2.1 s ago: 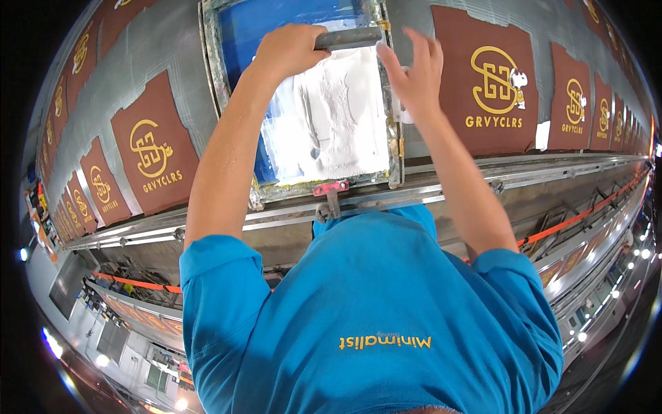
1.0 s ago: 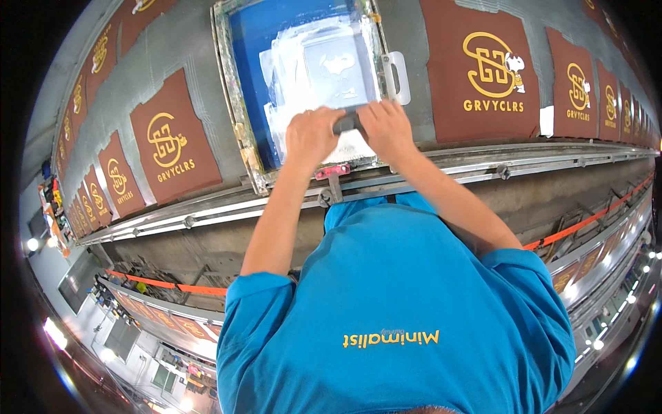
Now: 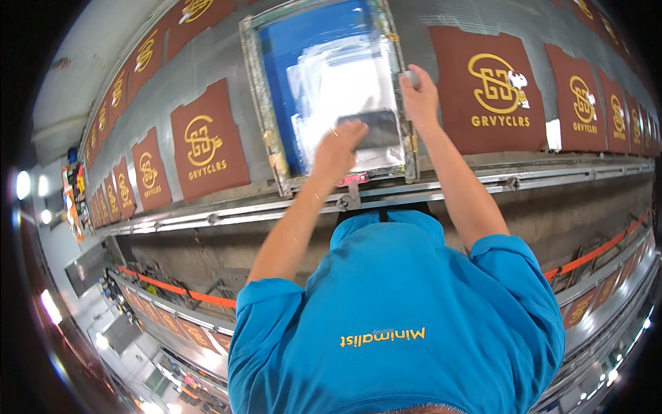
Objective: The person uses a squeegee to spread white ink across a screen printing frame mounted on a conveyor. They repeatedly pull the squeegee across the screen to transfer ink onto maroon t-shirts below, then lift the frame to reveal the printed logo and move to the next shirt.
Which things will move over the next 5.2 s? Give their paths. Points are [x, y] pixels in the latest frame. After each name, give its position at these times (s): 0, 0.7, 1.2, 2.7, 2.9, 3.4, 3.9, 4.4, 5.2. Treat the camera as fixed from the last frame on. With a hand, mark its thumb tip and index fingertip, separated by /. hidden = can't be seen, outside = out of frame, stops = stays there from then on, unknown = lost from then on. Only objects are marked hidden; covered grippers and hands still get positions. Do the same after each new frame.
blue mesh screen printing frame: [329, 88] [198, 146] [191, 142] [181, 146] [181, 146] [181, 146] [176, 151] [140, 181] [140, 174]
gray squeegee: [367, 130] [238, 180] [209, 127] [219, 157] [214, 171] [207, 128] [218, 189] [160, 196] [151, 173]
left hand: [347, 150]/[363, 126] [231, 190]/[234, 172] [201, 136]/[207, 128] [213, 159]/[216, 155] [212, 180]/[217, 168] [195, 141]/[207, 128] [219, 204]/[213, 184] [162, 200]/[156, 196] [150, 181]/[150, 172]
right hand: [401, 78]/[408, 70] [257, 111]/[263, 103] [242, 124]/[252, 113] [223, 156]/[223, 152] [214, 167]/[220, 153] [239, 117]/[251, 113] [221, 115]/[235, 108] [168, 152]/[174, 146] [164, 159]/[170, 153]

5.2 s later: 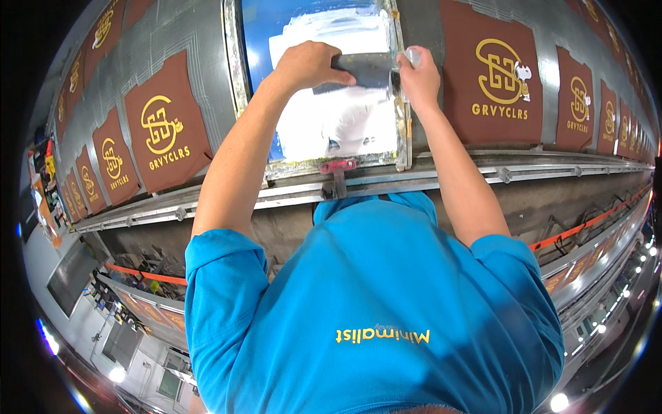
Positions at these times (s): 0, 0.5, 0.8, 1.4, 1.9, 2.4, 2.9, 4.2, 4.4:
blue mesh screen printing frame: [319, 66] [320, 64] [320, 64] [320, 64] [320, 64] [320, 64] [302, 73] [146, 133] [146, 133]
gray squeegee: [352, 72] [344, 23] [346, 32] [342, 16] [356, 120] [344, 45] [359, 145] [168, 87] [161, 90]
left hand: [354, 86]/[330, 70] [343, 32]/[327, 23] [348, 47]/[329, 38] [346, 33]/[324, 22] [341, 140]/[349, 120] [326, 56]/[340, 44] [336, 167]/[350, 137] [163, 101]/[166, 86] [162, 100]/[164, 88]
right hand: [400, 56]/[412, 52] [380, 27]/[397, 14] [357, 44]/[363, 34] [353, 27]/[362, 17] [374, 110]/[384, 97] [405, 53]/[407, 53] [403, 40]/[409, 36] [182, 93]/[191, 73] [161, 94]/[165, 80]

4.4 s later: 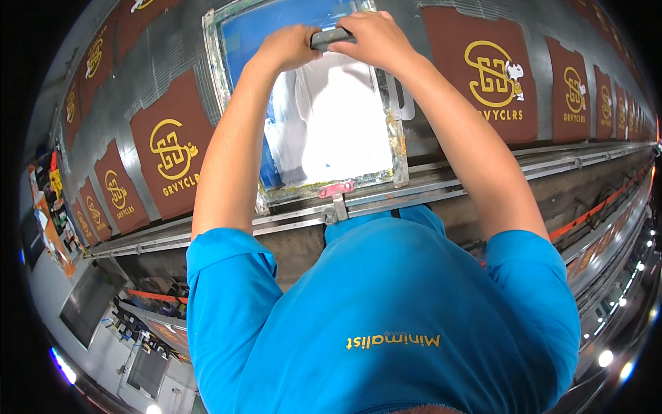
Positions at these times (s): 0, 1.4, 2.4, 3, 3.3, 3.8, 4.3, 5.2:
blue mesh screen printing frame: [304, 90] [304, 90] [248, 118] [152, 166] [151, 160] [145, 167] stops
gray squeegee: [327, 39] [357, 155] [318, 172] [200, 175] [199, 169] [176, 135] [178, 96] [184, 135]
left hand: [320, 53]/[318, 41] [336, 165]/[351, 141] [301, 192]/[307, 169] [202, 189]/[194, 176] [196, 179]/[198, 159] [173, 143]/[171, 134] [174, 109]/[172, 101] [184, 148]/[181, 137]
right hand: [339, 42]/[347, 28] [393, 68]/[408, 56] [346, 52]/[356, 45] [218, 110]/[233, 97] [215, 113]/[231, 98] [216, 114]/[231, 99] [218, 115]/[233, 106] [189, 139]/[190, 131]

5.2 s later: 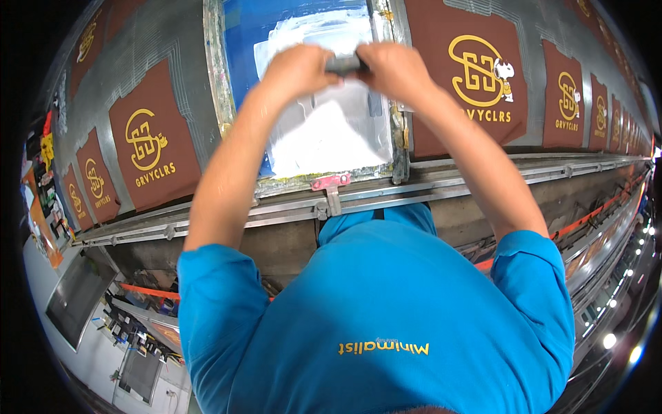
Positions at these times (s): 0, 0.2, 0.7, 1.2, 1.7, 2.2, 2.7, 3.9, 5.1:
blue mesh screen printing frame: [308, 79] [308, 79] [308, 79] [308, 79] [250, 104] [115, 165] [109, 165] stops
gray squeegee: [344, 64] [344, 23] [353, 143] [337, 37] [326, 159] [175, 190] [149, 97] [158, 110] [144, 108]
left hand: [336, 81]/[327, 67] [336, 38]/[324, 25] [335, 155]/[352, 133] [321, 54]/[339, 35] [300, 179]/[313, 152] [172, 204]/[170, 191] [145, 110]/[145, 102] [155, 122]/[153, 115] [144, 129]/[142, 113]
right hand: [355, 72]/[366, 62] [353, 29]/[363, 24] [386, 94]/[399, 77] [399, 53]/[406, 47] [367, 29]/[375, 28] [194, 101]/[207, 88] [187, 111]/[203, 97] [162, 110]/[163, 105] [193, 99]/[207, 90]

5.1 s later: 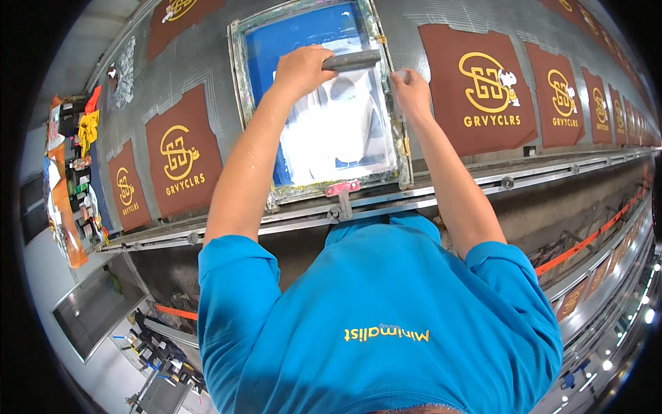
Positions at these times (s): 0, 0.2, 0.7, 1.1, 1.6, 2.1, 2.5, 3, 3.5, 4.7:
blue mesh screen printing frame: [319, 91] [319, 91] [235, 125] [171, 157] [173, 157] [173, 157] [173, 157] [173, 157] [173, 157] [135, 179]
gray squeegee: [341, 63] [350, 98] [300, 172] [208, 197] [187, 122] [188, 112] [196, 172] [200, 161] [203, 197] [163, 205]
left hand: [335, 85]/[329, 70] [335, 117]/[342, 98] [288, 192]/[293, 165] [200, 209]/[204, 190] [182, 135]/[186, 124] [187, 123]/[185, 115] [193, 180]/[193, 176] [193, 166]/[197, 160] [199, 210]/[199, 193] [162, 217]/[159, 202]
right hand: [390, 76]/[397, 74] [394, 71]/[400, 70] [323, 68]/[335, 64] [228, 123]/[240, 113] [222, 130]/[236, 117] [192, 117]/[197, 109] [204, 173]/[203, 166] [206, 160]/[206, 155] [223, 120]/[240, 106] [166, 136]/[175, 129]

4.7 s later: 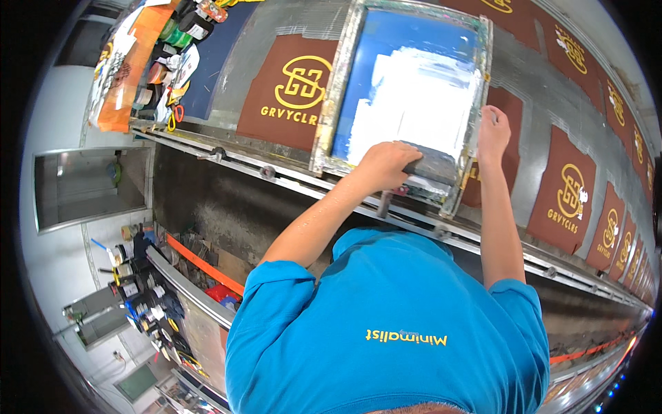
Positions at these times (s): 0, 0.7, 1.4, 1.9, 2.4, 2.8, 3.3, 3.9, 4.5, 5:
blue mesh screen printing frame: [408, 99] [303, 77] [299, 71] [299, 71] [299, 71] [299, 71] [300, 69] [309, 73] [307, 61] [462, 196]
gray squeegee: [426, 166] [322, 101] [342, 53] [330, 79] [316, 122] [314, 138] [330, 82] [301, 163] [305, 106] [435, 176]
left hand: [403, 174]/[418, 155] [306, 104]/[314, 97] [332, 58]/[334, 53] [317, 84]/[316, 78] [301, 122]/[312, 116] [293, 135]/[315, 127] [308, 88]/[327, 76] [273, 171]/[295, 158] [280, 99]/[296, 99] [423, 139]/[439, 168]
right hand: [485, 107]/[488, 108] [372, 87]/[386, 87] [346, 61]/[357, 54] [338, 86]/[346, 79] [323, 130]/[327, 123] [383, 85]/[392, 87] [378, 83]/[383, 83] [371, 82]/[379, 83] [514, 136]/[514, 135] [532, 353]/[534, 346]

